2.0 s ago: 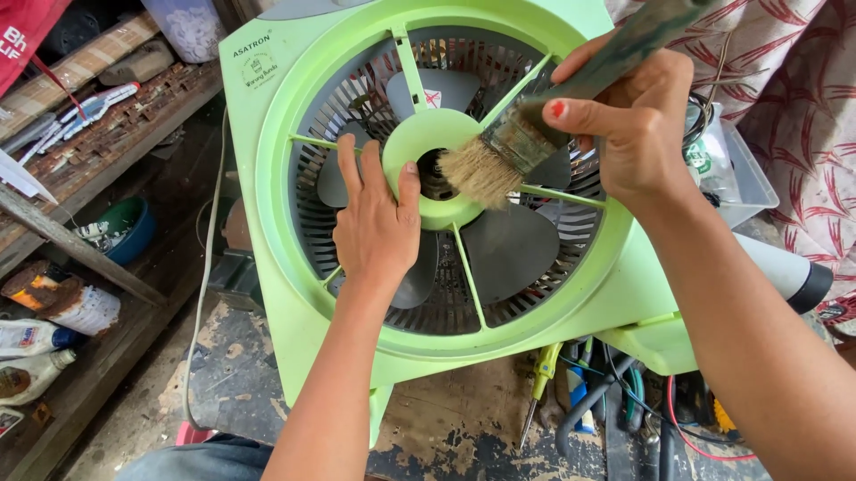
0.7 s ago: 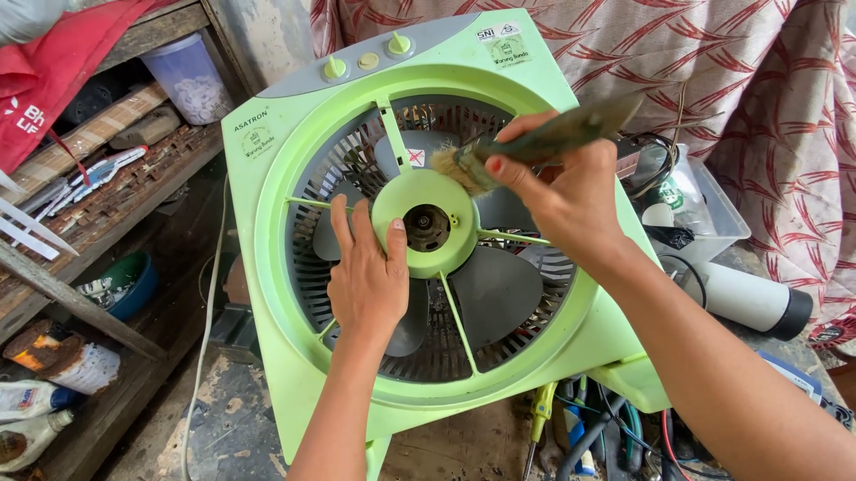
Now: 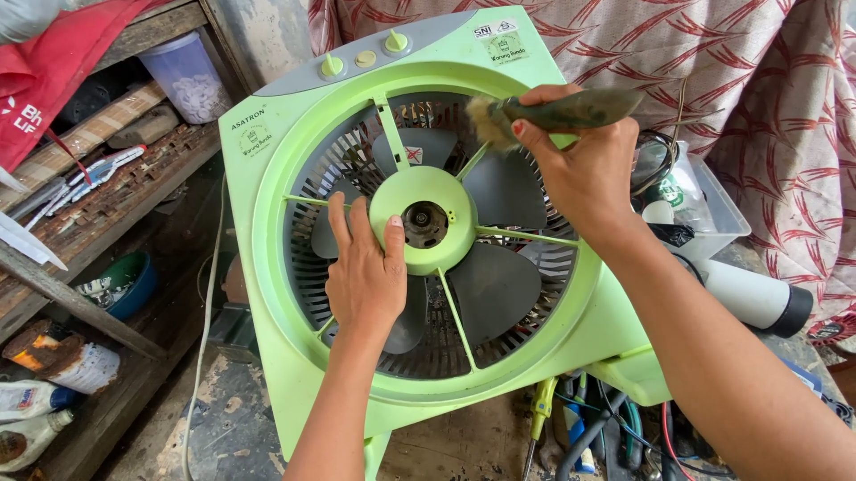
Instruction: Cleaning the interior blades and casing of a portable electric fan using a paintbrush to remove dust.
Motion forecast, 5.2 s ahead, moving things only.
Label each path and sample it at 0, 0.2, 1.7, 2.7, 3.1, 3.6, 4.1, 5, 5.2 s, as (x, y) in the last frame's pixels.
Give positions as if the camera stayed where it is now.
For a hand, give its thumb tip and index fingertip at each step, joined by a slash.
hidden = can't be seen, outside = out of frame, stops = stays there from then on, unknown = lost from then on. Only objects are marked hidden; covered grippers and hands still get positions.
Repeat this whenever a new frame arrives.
paintbrush with dark green handle: (548, 114) (542, 120) (547, 132) (554, 133) (543, 143) (546, 144) (554, 145) (512, 163) (547, 124)
right hand: (521, 119)/(526, 101) (503, 135)/(509, 116) (521, 154)/(522, 137) (535, 167)/(559, 155) (530, 166)/(560, 164) (541, 168)/(568, 169) (544, 162)/(562, 172) (485, 170)/(487, 149) (515, 139)/(514, 122)

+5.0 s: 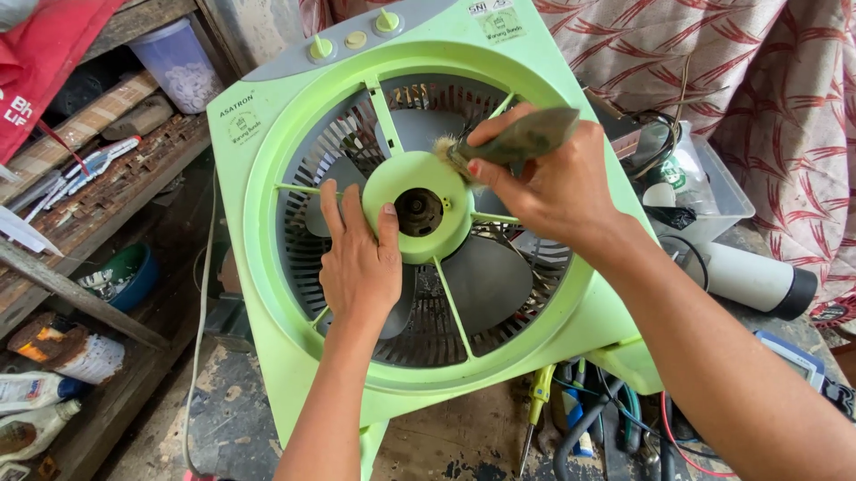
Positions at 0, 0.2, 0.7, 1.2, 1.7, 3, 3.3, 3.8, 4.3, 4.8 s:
paintbrush with dark green handle: (508, 143) (544, 102) (529, 119) (543, 109) (545, 109) (570, 90) (561, 98) (573, 85) (576, 84) (557, 100)
right hand: (480, 151)/(482, 129) (511, 118)/(510, 100) (495, 135)/(494, 118) (493, 129)/(502, 113) (500, 131)/(505, 119) (523, 108)/(533, 88) (519, 110)/(529, 89) (531, 98)/(539, 77) (532, 99)/(539, 75) (519, 104)/(526, 87)

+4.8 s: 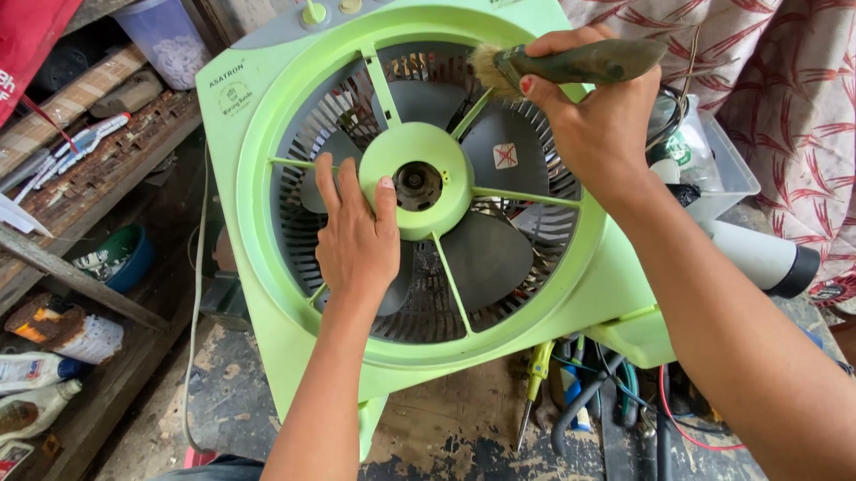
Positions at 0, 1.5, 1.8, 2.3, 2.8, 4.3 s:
paintbrush with dark green handle: (562, 67) (516, 107) (522, 103) (518, 105) (515, 100) (534, 89)
right hand: (521, 72)/(529, 53) (479, 118)/(483, 91) (479, 120)/(484, 96) (482, 118)/(485, 91) (483, 113)/(487, 88) (495, 112)/(501, 84)

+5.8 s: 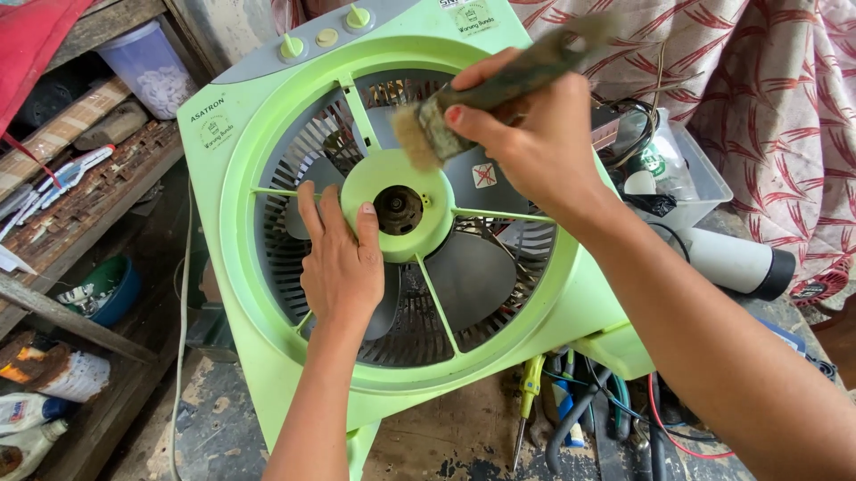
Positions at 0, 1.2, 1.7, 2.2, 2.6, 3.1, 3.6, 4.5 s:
paintbrush with dark green handle: (495, 91) (394, 84) (418, 89) (404, 96) (413, 91) (422, 94) (399, 102) (410, 94)
right hand: (448, 114)/(455, 94) (377, 102)/(375, 91) (408, 118)/(409, 108) (401, 129)/(399, 115) (403, 124)/(401, 109) (414, 115)/(421, 106) (399, 137)/(420, 129) (401, 122)/(415, 115)

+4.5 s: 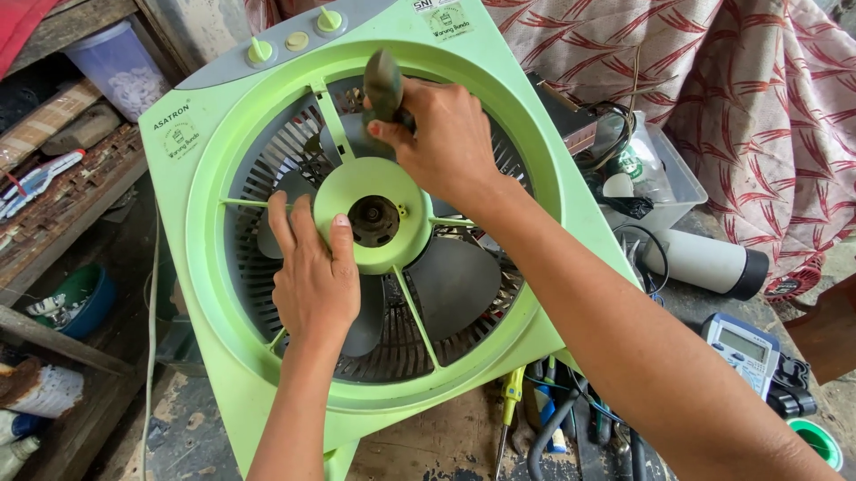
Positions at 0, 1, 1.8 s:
right hand: (375, 129)/(389, 122) (372, 138)/(393, 135) (360, 96)/(366, 85)

